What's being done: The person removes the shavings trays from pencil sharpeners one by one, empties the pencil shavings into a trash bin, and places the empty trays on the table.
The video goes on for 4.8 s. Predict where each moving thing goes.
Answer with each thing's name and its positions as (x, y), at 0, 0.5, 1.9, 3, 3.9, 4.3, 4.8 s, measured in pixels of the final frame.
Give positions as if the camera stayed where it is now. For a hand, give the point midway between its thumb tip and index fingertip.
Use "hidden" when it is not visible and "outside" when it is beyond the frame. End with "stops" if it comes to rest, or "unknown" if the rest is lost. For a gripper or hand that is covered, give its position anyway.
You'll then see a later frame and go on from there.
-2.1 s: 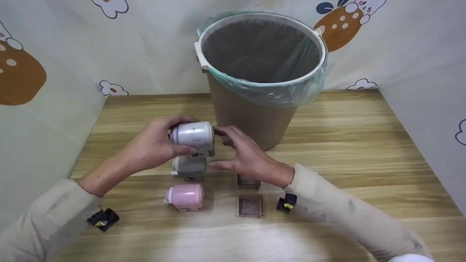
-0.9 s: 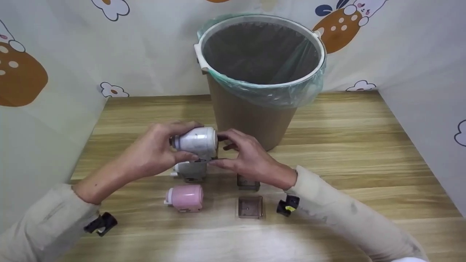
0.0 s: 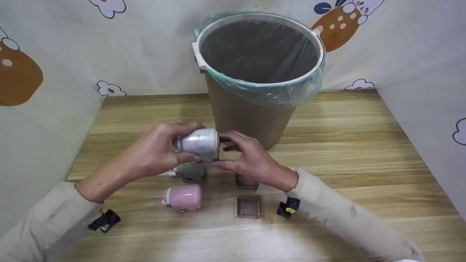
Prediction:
white pencil sharpener: (198, 144) (199, 147) (189, 143) (191, 133) (190, 139) (187, 140) (186, 141)
clear gray shavings tray: (210, 155) (214, 154) (234, 152) (259, 150) (278, 154) (284, 152) (292, 149)
left hand: (198, 147) (198, 150) (188, 145) (192, 135) (191, 141) (186, 142) (186, 143)
right hand: (211, 154) (213, 157) (240, 156) (264, 155) (283, 159) (290, 158) (300, 154)

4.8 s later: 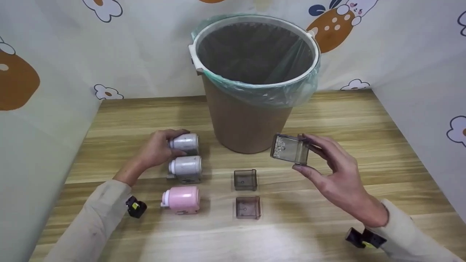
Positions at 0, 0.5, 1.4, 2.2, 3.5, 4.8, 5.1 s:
clear gray shavings tray: (290, 149) (297, 141) (306, 115) (307, 84) (285, 58) (275, 61) (276, 61)
right hand: (298, 154) (304, 147) (315, 122) (312, 89) (292, 61) (281, 57) (280, 59)

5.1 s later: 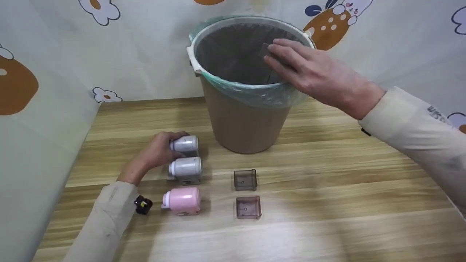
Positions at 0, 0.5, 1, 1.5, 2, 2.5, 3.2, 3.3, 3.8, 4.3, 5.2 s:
clear gray shavings tray: (274, 61) (274, 61) (277, 56) (282, 54) (289, 58) (288, 68) (283, 86) (281, 90) (271, 109) (266, 122) (257, 138)
right hand: (277, 59) (278, 64) (284, 51) (294, 50) (296, 61) (294, 74) (291, 90) (289, 94) (279, 114) (272, 126) (262, 142)

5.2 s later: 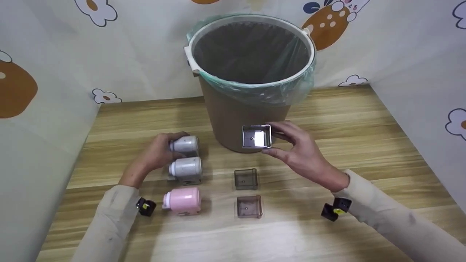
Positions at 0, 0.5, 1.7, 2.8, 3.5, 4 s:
clear gray shavings tray: (256, 137) (254, 143) (247, 157) (245, 159) stops
right hand: (262, 141) (259, 146) (251, 160) (250, 162) stops

